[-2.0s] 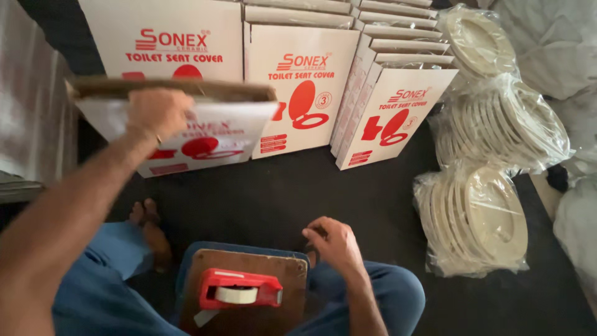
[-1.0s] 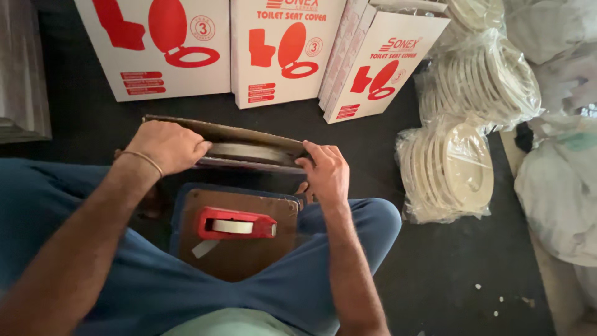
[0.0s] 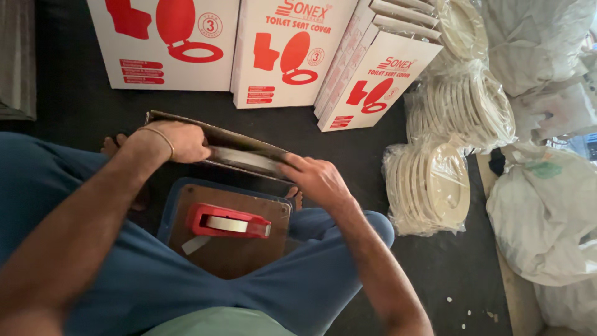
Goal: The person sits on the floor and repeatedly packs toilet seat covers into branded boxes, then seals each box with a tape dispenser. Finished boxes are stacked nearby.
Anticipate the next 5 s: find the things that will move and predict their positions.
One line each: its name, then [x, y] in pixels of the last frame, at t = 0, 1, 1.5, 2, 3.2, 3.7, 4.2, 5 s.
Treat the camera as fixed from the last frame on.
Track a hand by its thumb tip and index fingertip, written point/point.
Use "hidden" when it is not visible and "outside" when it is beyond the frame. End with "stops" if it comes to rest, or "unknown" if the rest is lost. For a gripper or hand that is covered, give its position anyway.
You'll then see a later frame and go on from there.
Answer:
white Sonex toilet seat cover box: [229, 155] [238, 150] [246, 135] [242, 131] [236, 125] [233, 126] [238, 126] [236, 132]
left hand: [206, 152]/[193, 150] [230, 147]/[217, 142] [185, 75]/[158, 55] [187, 84]/[167, 62] [268, 132]/[278, 102] [266, 127]/[267, 100] [270, 132]/[275, 101] [263, 135]/[287, 110]
right hand: [293, 179]/[282, 167] [256, 148]/[263, 158] [328, 142]/[337, 142] [316, 138]/[322, 130] [281, 202]/[282, 176] [248, 233]/[250, 224] [282, 199]/[281, 197] [275, 147]/[280, 155]

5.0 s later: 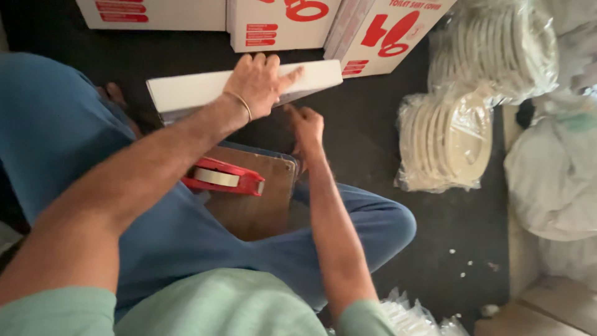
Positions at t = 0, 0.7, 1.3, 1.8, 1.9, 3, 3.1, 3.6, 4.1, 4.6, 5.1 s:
white Sonex toilet seat cover box: [244, 91] [276, 87] [279, 87] [280, 92] [281, 95] hidden hidden outside outside hidden hidden
left hand: [275, 96]/[303, 68] [270, 93]/[266, 59] [269, 98]/[269, 45] [278, 76]/[267, 72] [276, 65]/[268, 72] unknown
right hand: [288, 111]/[292, 120] [281, 184]/[279, 182] [278, 108]/[283, 115] [279, 104]/[289, 110] [282, 112]/[294, 122] [306, 161]/[313, 163] [306, 162]/[312, 165] [302, 164]/[309, 165] [304, 164]/[310, 166] [320, 158]/[325, 155] [347, 144]/[350, 142]

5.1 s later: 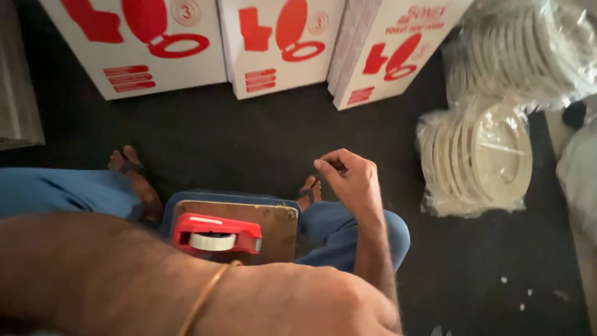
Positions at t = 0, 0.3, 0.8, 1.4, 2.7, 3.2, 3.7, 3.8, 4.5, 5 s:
white Sonex toilet seat cover box: [282, 39] [282, 39] [293, 39] [204, 181] [214, 161] [212, 154] [217, 160] [221, 168] [218, 168] [208, 170]
left hand: [342, 188]/[339, 173] [314, 100]/[313, 91] [276, 15]/[271, 8] [156, 151]/[146, 132] [112, 109]/[97, 108] [126, 114]/[107, 106] [116, 121]/[133, 123] [140, 128]/[143, 140] [238, 193]/[233, 146] [204, 156]/[226, 142]
right hand: [320, 161]/[324, 159] [326, 164]/[329, 161] [330, 168]/[335, 162] [278, 179]/[289, 157] [300, 139]/[327, 146] [307, 141]/[306, 139] [340, 143]/[320, 149] [350, 142]/[322, 154] [338, 138]/[326, 155] [227, 181]/[230, 165]

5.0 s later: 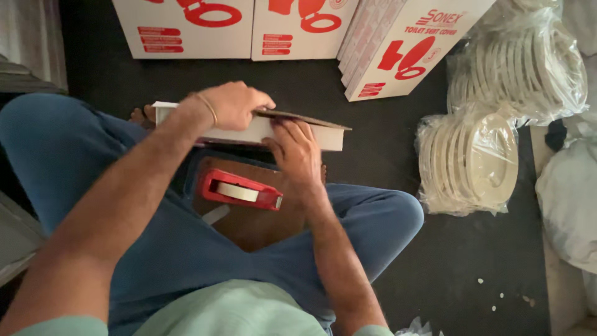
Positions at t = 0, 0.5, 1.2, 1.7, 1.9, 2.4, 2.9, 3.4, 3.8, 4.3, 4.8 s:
white Sonex toilet seat cover box: [250, 129] [250, 133] [250, 140] [253, 134] [246, 130] [251, 138] [246, 135] [251, 127] [256, 115] stops
left hand: [248, 116]/[268, 107] [258, 117]/[256, 103] [232, 151]/[258, 109] [235, 124]/[260, 118] [248, 121]/[262, 110] [271, 152]/[291, 122] [279, 146]/[290, 116] [262, 142]/[273, 114] [282, 118]/[297, 102] [286, 127]/[299, 93] [291, 129]/[304, 96]
right hand: [270, 139]/[276, 125] [269, 128]/[262, 126] [277, 141]/[266, 130] [332, 137]/[349, 118] [326, 133]/[328, 126] [356, 131]/[338, 141] [290, 153]/[297, 122] [292, 145]/[288, 124] [299, 136]/[295, 129] [276, 199]/[278, 195] [297, 170]/[298, 170]

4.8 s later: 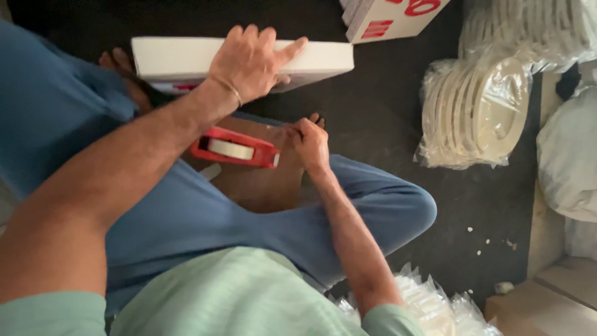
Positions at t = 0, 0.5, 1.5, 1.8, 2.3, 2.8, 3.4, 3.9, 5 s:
white Sonex toilet seat cover box: [243, 63] [247, 64] [277, 49] [278, 48] [279, 53] [263, 56] outside hidden outside
left hand: [286, 79]/[304, 40] [280, 72]/[311, 52] [245, 68]/[236, 32] [249, 67]/[240, 33] [257, 80]/[241, 45] [279, 56]/[258, 35] unknown
right hand: [291, 129]/[293, 129] [295, 73]/[291, 84] [297, 160]/[301, 162] [298, 131]/[297, 129] [267, 66]/[264, 71] [307, 103]/[321, 123] [338, 119]/[341, 134] [327, 119]/[332, 134] [309, 118]/[319, 130]

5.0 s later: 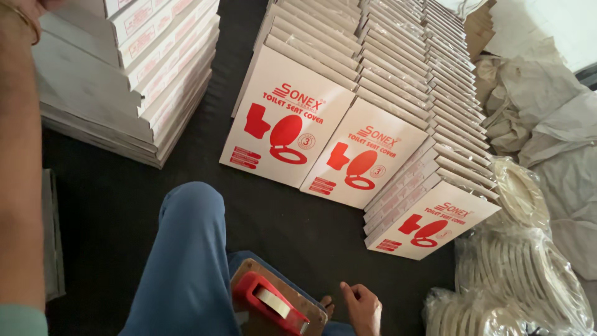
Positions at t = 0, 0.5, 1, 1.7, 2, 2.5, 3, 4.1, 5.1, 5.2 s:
white Sonex toilet seat cover box: [285, 121] [276, 124] [269, 126] [267, 221] [262, 229] [256, 246] [267, 227] [272, 224] [274, 213] [275, 214]
right hand: [343, 283]/[348, 295] [370, 254]/[374, 257] [366, 265]/[367, 262] [353, 263]/[370, 258] [354, 267]/[366, 259] [329, 285]/[327, 292] [342, 248]/[351, 250] [375, 253]/[369, 254] [292, 313]/[290, 311] [295, 315]/[296, 316]

